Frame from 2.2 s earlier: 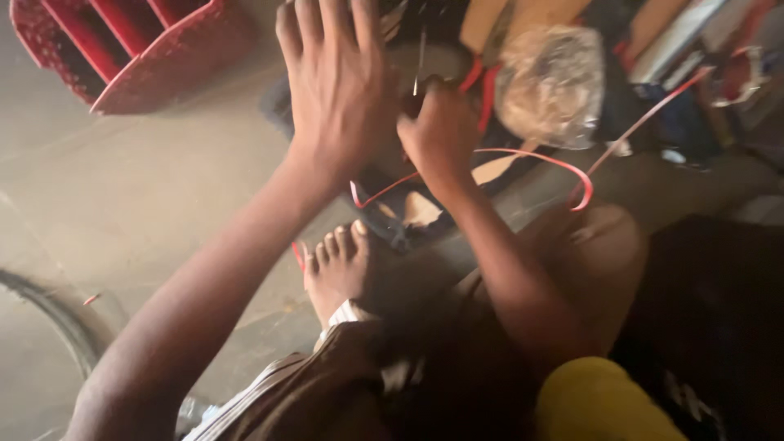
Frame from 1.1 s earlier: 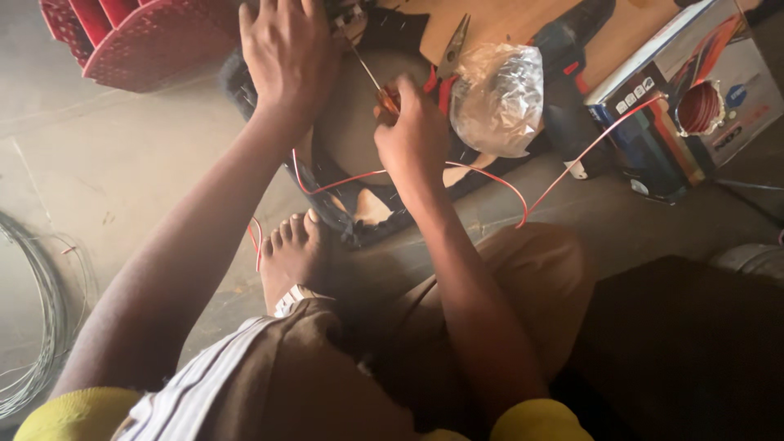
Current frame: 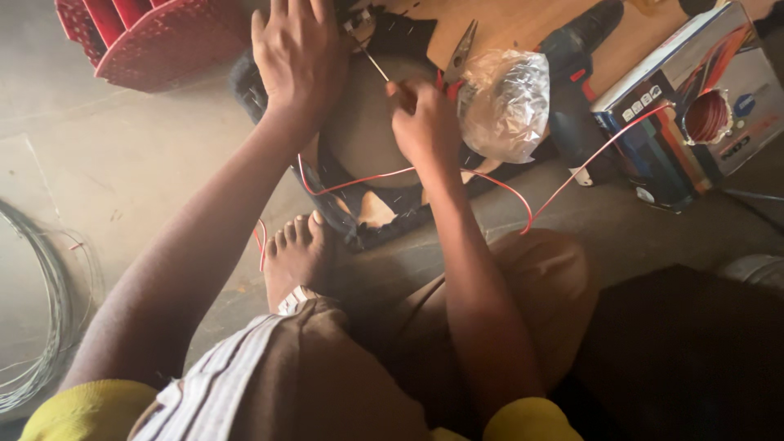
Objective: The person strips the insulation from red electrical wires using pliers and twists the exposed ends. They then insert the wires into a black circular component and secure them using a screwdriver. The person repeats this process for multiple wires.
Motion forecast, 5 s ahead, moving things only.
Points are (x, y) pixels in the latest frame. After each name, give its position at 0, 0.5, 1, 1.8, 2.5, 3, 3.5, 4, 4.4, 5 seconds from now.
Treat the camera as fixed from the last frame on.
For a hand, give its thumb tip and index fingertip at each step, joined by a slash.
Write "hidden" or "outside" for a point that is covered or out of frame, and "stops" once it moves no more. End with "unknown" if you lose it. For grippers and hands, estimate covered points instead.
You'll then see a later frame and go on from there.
long red and white wire: (470, 173) (467, 171) (471, 171) (415, 168) (412, 168) (415, 168) (442, 168) (470, 168) (407, 166) hidden
left hand: (333, 33)/outside (335, 32)/outside (338, 31)/outside (330, 29)/(322, 6) (344, 32)/(323, 3) (353, 28)/(328, 12) unknown

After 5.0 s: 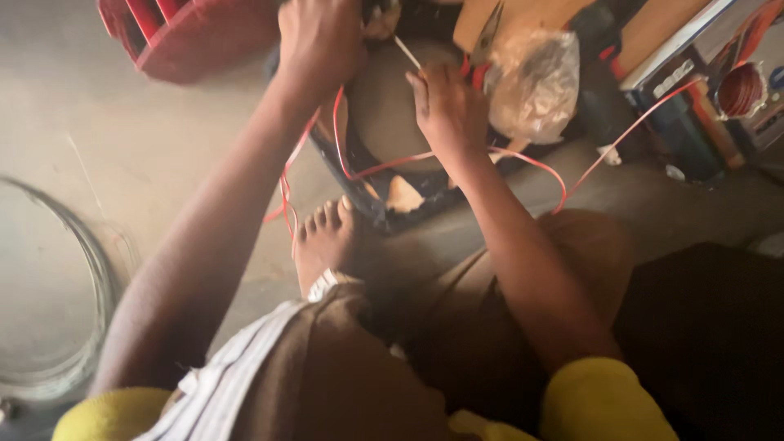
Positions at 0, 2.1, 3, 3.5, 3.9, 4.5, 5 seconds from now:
red-handled screwdriver: (420, 70) (416, 71) (444, 71) (463, 54) (476, 32) (409, 66) (409, 66)
red-handled needle-nose pliers: (478, 61) (478, 61) (478, 61) (478, 61) (478, 61) (424, 77) (360, 219)
long red and white wire: hidden hidden (448, 147) (449, 150) (444, 154) (444, 196) (447, 197)
bunch of red and white wires: hidden hidden (285, 164) (280, 171) (312, 118) (278, 140) (274, 163)
right hand: (412, 76)/(426, 79) (407, 76)/(423, 67) (426, 75)/(447, 79) (451, 58)/(472, 58) (472, 43)/(490, 31) (469, 68)/(514, 53) (497, 198)/(498, 180)

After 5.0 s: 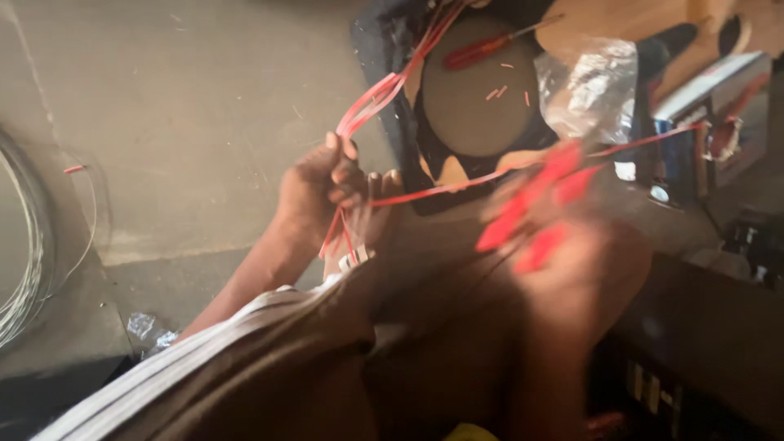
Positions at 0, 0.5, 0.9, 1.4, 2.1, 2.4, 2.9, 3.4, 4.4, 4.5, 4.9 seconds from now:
red-handled needle-nose pliers: (539, 202) (427, 229) (429, 210) (429, 216) (482, 176) (514, 180) (644, 148) (491, 86) (500, 83) stops
long red and white wire: (472, 183) (497, 172) (506, 165) (547, 196) (555, 177) (557, 157) (519, 224) (504, 191) (466, 153) (470, 152) (459, 142)
left hand: (329, 137)/(348, 155) (329, 125)/(345, 145) (333, 126)/(350, 147) (328, 128)/(341, 150) (300, 196)/(261, 169) (435, 168)/(436, 148) (450, 229)/(445, 234) (399, 97)/(400, 111) (431, 73)/(434, 63) (435, 72)/(437, 63) (456, 76)/(442, 65)
right hand: (558, 194)/(552, 177) (422, 260)/(414, 226) (421, 226)/(416, 217) (404, 222)/(407, 224) (470, 182)/(488, 173) (475, 172)/(491, 169) (636, 125)/(613, 101) (447, 113)/(437, 69) (457, 108)/(462, 53) (459, 106)/(465, 55) (449, 107)/(466, 80)

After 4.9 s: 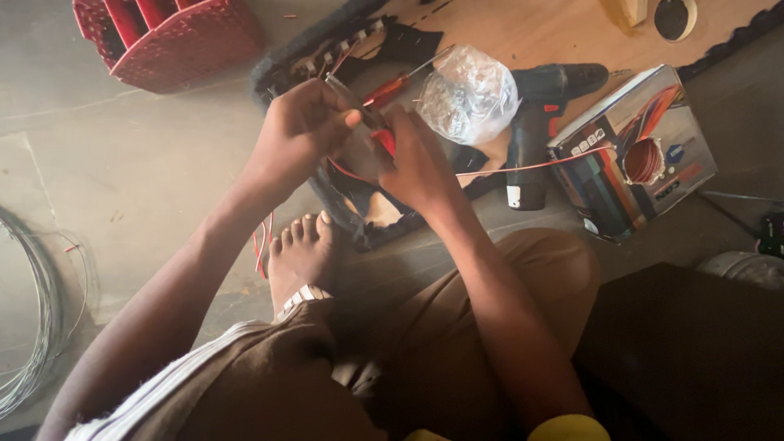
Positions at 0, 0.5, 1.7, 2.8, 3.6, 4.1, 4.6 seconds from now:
red-handled needle-nose pliers: (372, 121) (376, 140) (396, 129) (411, 126) (420, 184) (557, 68) (563, 22)
long red and white wire: (361, 179) (471, 171) (469, 149) (500, 145) (481, 172) (414, 188) (360, 168)
left hand: (357, 121)/(347, 113) (381, 155)/(348, 121) (378, 111)/(371, 107) (396, 114)/(397, 87) (375, 124)/(367, 130) (345, 138)/(349, 148) (348, 108)/(346, 111)
right hand: (374, 148)/(382, 121) (365, 168)/(383, 153) (379, 149)/(379, 141) (384, 165)/(390, 109) (389, 178)/(398, 155) (540, 81)/(570, 71) (376, 126)/(368, 94)

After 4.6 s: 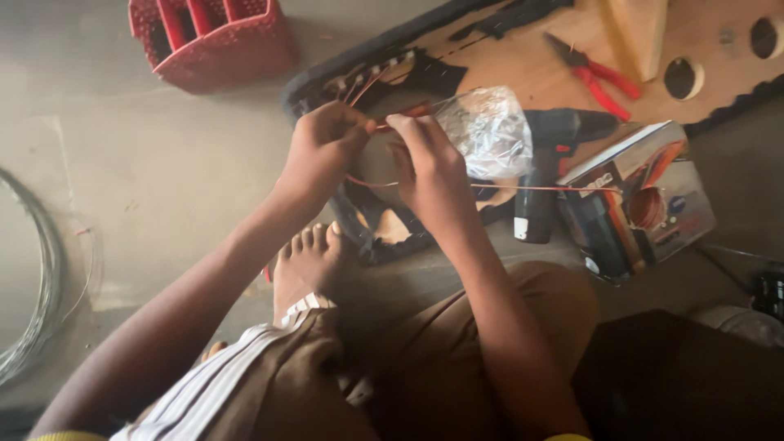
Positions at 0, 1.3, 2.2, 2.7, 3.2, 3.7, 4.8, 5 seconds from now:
long red and white wire: (377, 185) (376, 180) (376, 177) (374, 176) (385, 174) (381, 174) (389, 173) (391, 177)
left hand: (371, 128)/(368, 130) (374, 132)/(371, 132) (375, 125)/(370, 125) (374, 123)/(369, 122) (384, 137)/(377, 129) (380, 127)/(371, 118) (384, 133)/(381, 125) (387, 138)/(385, 129)
right hand: (397, 147)/(393, 117) (404, 138)/(404, 141) (396, 141)/(408, 132) (399, 134)/(397, 135) (405, 129)/(409, 123) (413, 129)/(402, 128) (417, 134)/(411, 133) (416, 136)/(412, 136)

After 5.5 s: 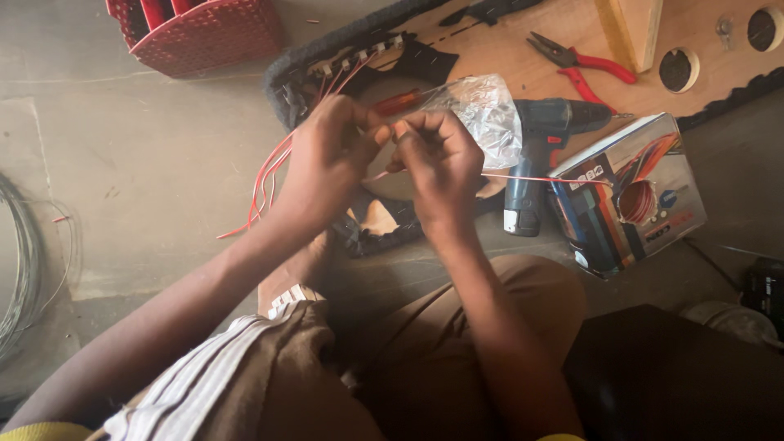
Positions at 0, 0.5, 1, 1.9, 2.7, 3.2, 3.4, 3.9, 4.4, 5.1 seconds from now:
long red and white wire: (377, 176) (377, 183) (385, 170) (464, 174) (449, 167) (450, 160) (463, 162) (462, 161) (412, 150) (398, 139)
left hand: (382, 134)/(372, 127) (371, 142)/(364, 130) (371, 186)/(355, 146) (344, 299)/(347, 250) (343, 294)/(351, 271) stops
right hand: (405, 131)/(404, 127) (406, 119)/(394, 117) (404, 131)/(397, 130) (410, 73)/(416, 78) (404, 65)/(410, 67) (410, 55)/(403, 65) (409, 58)/(399, 65) (410, 55)/(400, 64) (413, 69)/(412, 59) (411, 70)/(415, 56)

